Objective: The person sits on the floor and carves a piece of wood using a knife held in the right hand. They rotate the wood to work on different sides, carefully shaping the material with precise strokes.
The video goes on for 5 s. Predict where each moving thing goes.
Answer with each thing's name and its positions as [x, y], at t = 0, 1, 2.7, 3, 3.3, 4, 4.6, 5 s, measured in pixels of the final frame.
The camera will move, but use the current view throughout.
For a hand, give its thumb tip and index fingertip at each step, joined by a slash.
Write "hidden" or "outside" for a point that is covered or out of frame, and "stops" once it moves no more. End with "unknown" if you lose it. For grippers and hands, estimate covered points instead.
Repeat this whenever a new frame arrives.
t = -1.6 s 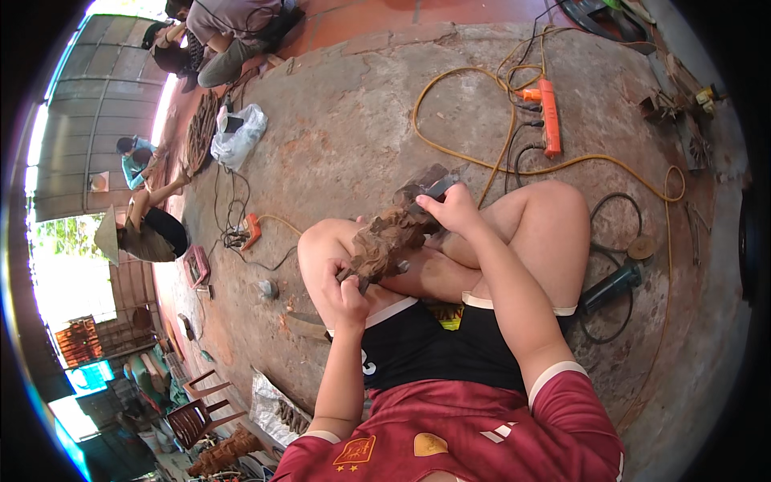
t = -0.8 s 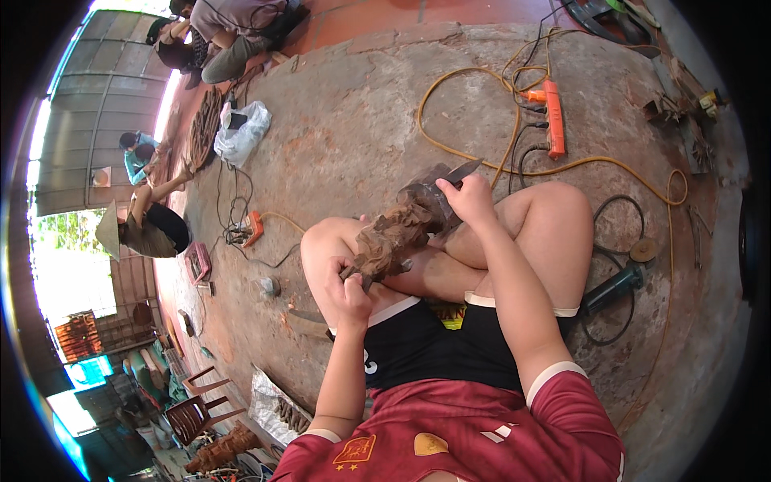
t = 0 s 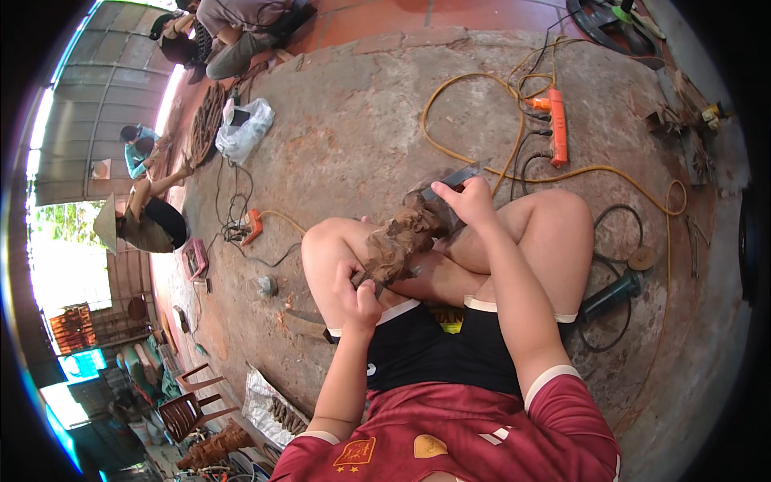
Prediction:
brown carved wooden statue: [407, 234] [419, 238] stops
flat steel carving knife: [453, 181] [438, 191] [440, 194] [440, 190] [439, 192] [441, 191] [440, 197] [439, 190]
left hand: [366, 283]/[363, 273] [384, 291]/[376, 278] [392, 290]/[382, 280] [392, 291]/[382, 280] [392, 291]/[381, 280] [392, 295]/[381, 282] stops
right hand: [434, 186]/[442, 191] [420, 202]/[431, 208] [424, 201]/[433, 211] [422, 200]/[435, 211] [417, 218]/[430, 218] stops

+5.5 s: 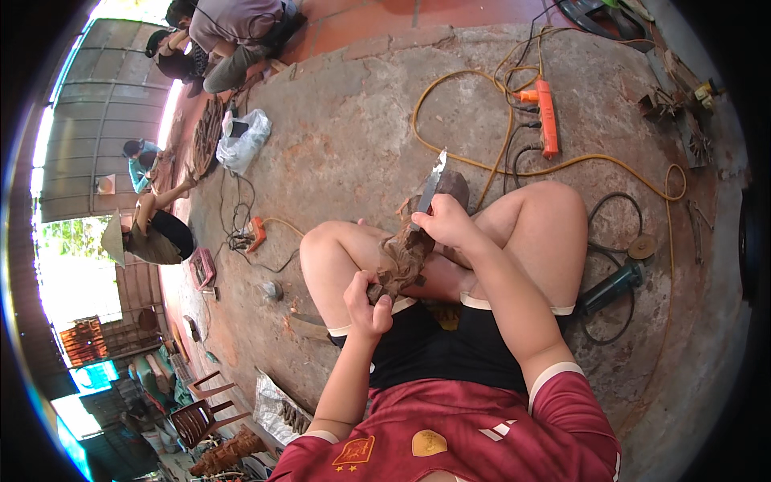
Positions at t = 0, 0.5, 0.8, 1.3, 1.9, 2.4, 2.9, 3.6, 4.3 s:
brown carved wooden statue: [414, 239] [416, 238] [416, 238] [419, 240] [416, 237] [416, 225] [386, 199] [390, 197] [375, 194]
flat steel carving knife: [431, 187] [431, 185] [432, 185] [419, 194] [429, 208] [479, 159] [458, 166] [426, 184] [457, 169]
left hand: [384, 299]/[376, 285] [386, 297]/[377, 283] [387, 296]/[378, 282] [393, 291]/[384, 278] [392, 286]/[383, 274] [374, 270]/[366, 258] [319, 205]/[322, 209] [324, 199]/[328, 203] [296, 192]/[302, 200]
right hand: [411, 216]/[424, 220] [410, 216]/[424, 219] [410, 214]/[422, 218] [402, 220]/[406, 220] [409, 235]/[408, 217] [448, 170]/[450, 169] [429, 176]/[432, 181] [396, 196]/[400, 204] [422, 170]/[426, 183]

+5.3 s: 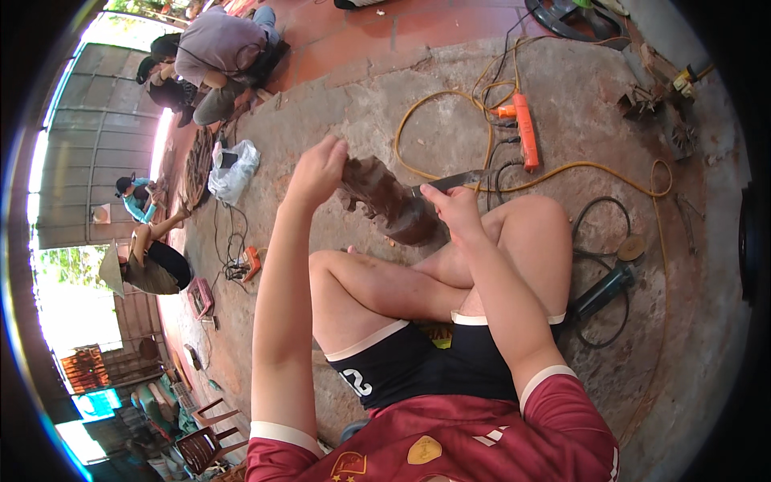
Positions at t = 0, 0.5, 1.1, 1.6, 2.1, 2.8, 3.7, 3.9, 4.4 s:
brown carved wooden statue: [385, 199] [381, 222] [392, 240] [399, 257] [390, 270] [381, 271] stops
flat steel carving knife: [452, 182] [454, 189] [433, 194] [447, 203] [412, 225] [414, 222] [413, 221] [423, 208] [415, 221]
left hand: [344, 146]/[338, 155] [352, 210]/[333, 212] [404, 252]/[378, 241] [389, 293]/[369, 280] [377, 315]/[359, 304] [366, 323]/[351, 311] [374, 321]/[358, 309] stops
right hand: [423, 186]/[432, 198] [430, 194]/[433, 202] [407, 215]/[406, 211] [415, 227]/[414, 223] [396, 253]/[403, 252] [396, 252]/[404, 251] [400, 246]/[405, 247] [404, 237]/[412, 236] [403, 247]/[411, 244]

